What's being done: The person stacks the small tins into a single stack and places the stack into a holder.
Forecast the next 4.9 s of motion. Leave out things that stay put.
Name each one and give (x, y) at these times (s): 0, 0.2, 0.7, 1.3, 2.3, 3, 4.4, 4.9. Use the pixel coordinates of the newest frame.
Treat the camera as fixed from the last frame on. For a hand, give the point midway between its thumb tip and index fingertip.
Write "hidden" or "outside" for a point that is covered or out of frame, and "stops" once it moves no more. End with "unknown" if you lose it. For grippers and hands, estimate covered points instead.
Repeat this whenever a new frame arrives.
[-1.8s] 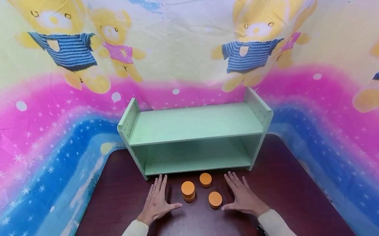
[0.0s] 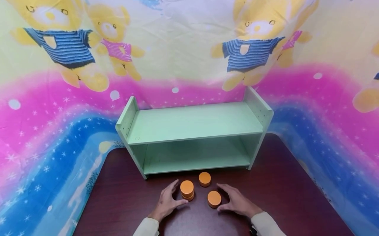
small round orange tin: (214, 199) (214, 199) (214, 199) (214, 198) (212, 194) (208, 189) (202, 183) (198, 182)
right hand: (218, 197) (218, 197) (216, 199) (216, 199) (213, 194) (209, 189) (203, 183) (200, 182)

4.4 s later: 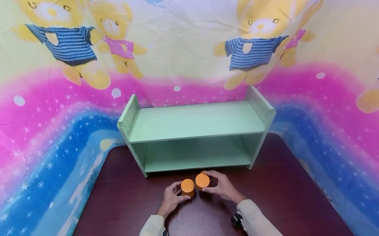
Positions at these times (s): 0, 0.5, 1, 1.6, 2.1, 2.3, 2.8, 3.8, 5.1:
small round orange tin: (203, 182) (199, 181) (197, 181) (194, 182) (192, 182) (191, 182) (189, 183) stops
right hand: (204, 182) (201, 181) (199, 181) (195, 182) (194, 182) (194, 182) (192, 183) (189, 182) (194, 183)

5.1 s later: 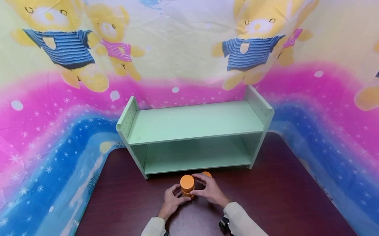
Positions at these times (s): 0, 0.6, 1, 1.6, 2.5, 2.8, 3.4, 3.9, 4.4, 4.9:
right hand: (194, 184) (197, 184) (200, 183) (204, 182) (207, 179) stops

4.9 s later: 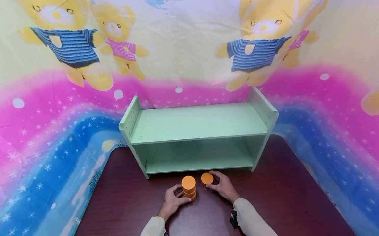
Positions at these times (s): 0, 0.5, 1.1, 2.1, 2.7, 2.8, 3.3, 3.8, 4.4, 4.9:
small round orange tin: (207, 179) (207, 180) (207, 180) (205, 177) (204, 176) (203, 175) (202, 173) (201, 172) (199, 172) (195, 174)
right hand: (209, 180) (209, 180) (208, 181) (206, 178) (205, 176) (205, 175) (204, 173) (203, 172) (201, 172) (197, 175)

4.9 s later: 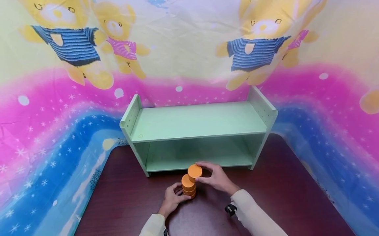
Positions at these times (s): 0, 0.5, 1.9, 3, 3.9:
small round orange tin: (195, 172) (192, 174) (189, 176) stops
right hand: (197, 173) (194, 174) (191, 176) (199, 182) (197, 189)

